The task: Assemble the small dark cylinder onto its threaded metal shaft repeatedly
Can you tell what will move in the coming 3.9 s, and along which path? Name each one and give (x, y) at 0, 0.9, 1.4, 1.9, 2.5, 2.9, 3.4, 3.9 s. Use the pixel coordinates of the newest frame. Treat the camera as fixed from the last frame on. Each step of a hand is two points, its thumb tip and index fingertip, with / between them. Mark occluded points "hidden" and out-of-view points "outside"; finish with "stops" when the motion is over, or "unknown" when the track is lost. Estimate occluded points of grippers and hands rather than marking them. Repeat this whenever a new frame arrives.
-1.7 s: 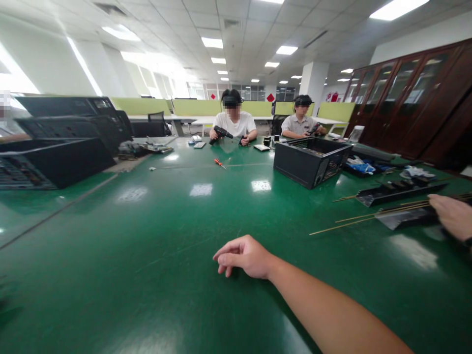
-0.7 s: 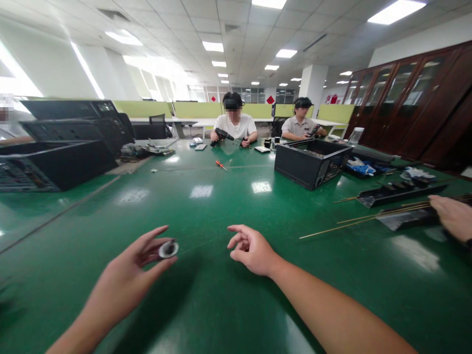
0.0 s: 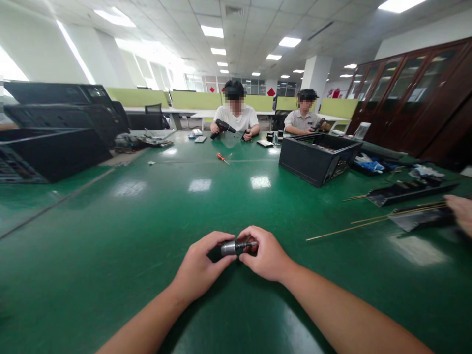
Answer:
left hand: (233, 254)/(235, 240) (233, 254)/(237, 244) (233, 254)/(235, 243) (231, 252)/(233, 240) (230, 251)/(230, 238) (229, 250)/(228, 238) (229, 249)/(226, 237) (226, 250)/(224, 236)
right hand: (244, 257)/(238, 243) (240, 254)/(238, 249) (238, 253)/(239, 249) (240, 249)/(240, 247) (241, 246)/(241, 243) (242, 247)/(240, 243) (243, 244)/(242, 241) (243, 242)/(243, 240)

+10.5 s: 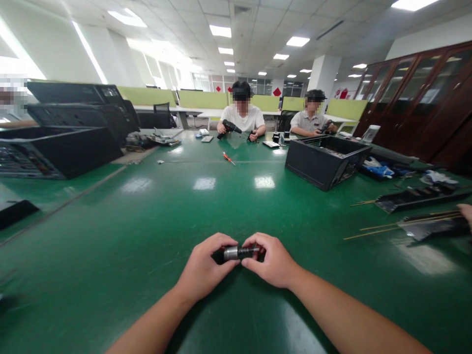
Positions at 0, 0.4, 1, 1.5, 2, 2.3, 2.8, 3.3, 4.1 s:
left hand: (237, 258)/(238, 248) (240, 261)/(242, 252) (239, 260)/(241, 251) (238, 259)/(240, 250) (237, 257)/(240, 249) (236, 257)/(240, 248) (233, 256)/(237, 247) (234, 254)/(235, 244) (229, 252)/(230, 242)
right hand: (245, 263)/(243, 251) (245, 262)/(244, 258) (245, 259)/(245, 259) (245, 258)/(246, 258) (246, 257)/(248, 257) (246, 257)/(249, 258) (247, 255)/(249, 255) (249, 253)/(250, 253) (249, 251)/(251, 252)

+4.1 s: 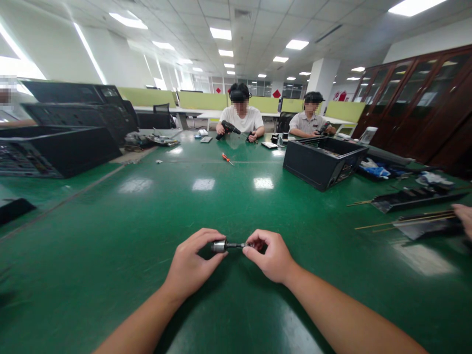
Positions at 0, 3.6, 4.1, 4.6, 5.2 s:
small dark cylinder with silver collar: (219, 247) outside (93, 303) (150, 258) (235, 246)
right hand: (245, 250)/(247, 250) (243, 247)/(229, 249) (242, 248)/(229, 250) (249, 247)/(235, 242) (253, 254)/(246, 234)

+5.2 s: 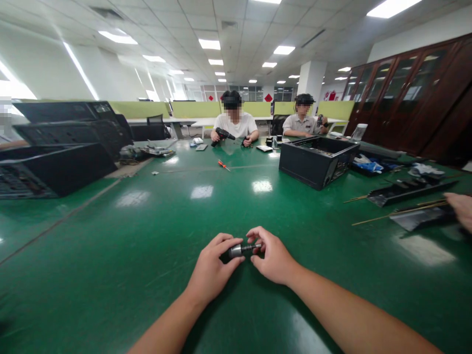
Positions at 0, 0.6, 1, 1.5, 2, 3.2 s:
small dark cylinder with silver collar: (236, 252) (234, 246) (235, 248) (233, 250) (232, 248) (227, 246)
left hand: (240, 256)/(244, 243) (239, 254)/(242, 242) (239, 254)/(242, 242) (239, 255)/(241, 244) (238, 254)/(240, 242) (234, 251)/(235, 239)
right hand: (255, 258)/(247, 239) (249, 258)/(243, 248) (246, 255)/(243, 250) (247, 253)/(245, 251) (248, 250)/(245, 250) (248, 247)/(248, 247)

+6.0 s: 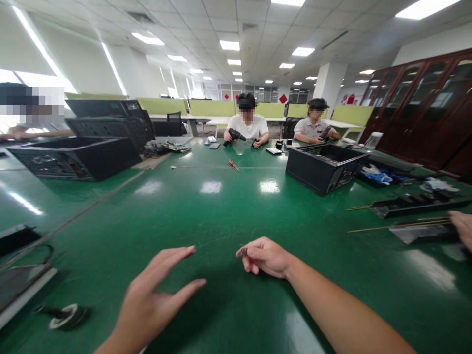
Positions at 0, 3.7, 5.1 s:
small dark cylinder with silver collar: (68, 316) (155, 258) (236, 234)
threaded metal shaft: (242, 252) (148, 249) (257, 239)
left hand: (213, 284)/(209, 252) (173, 265)/(167, 247) (242, 243)/(244, 234)
right hand: (247, 251)/(238, 258) (246, 254)/(235, 250) (247, 238)/(246, 243)

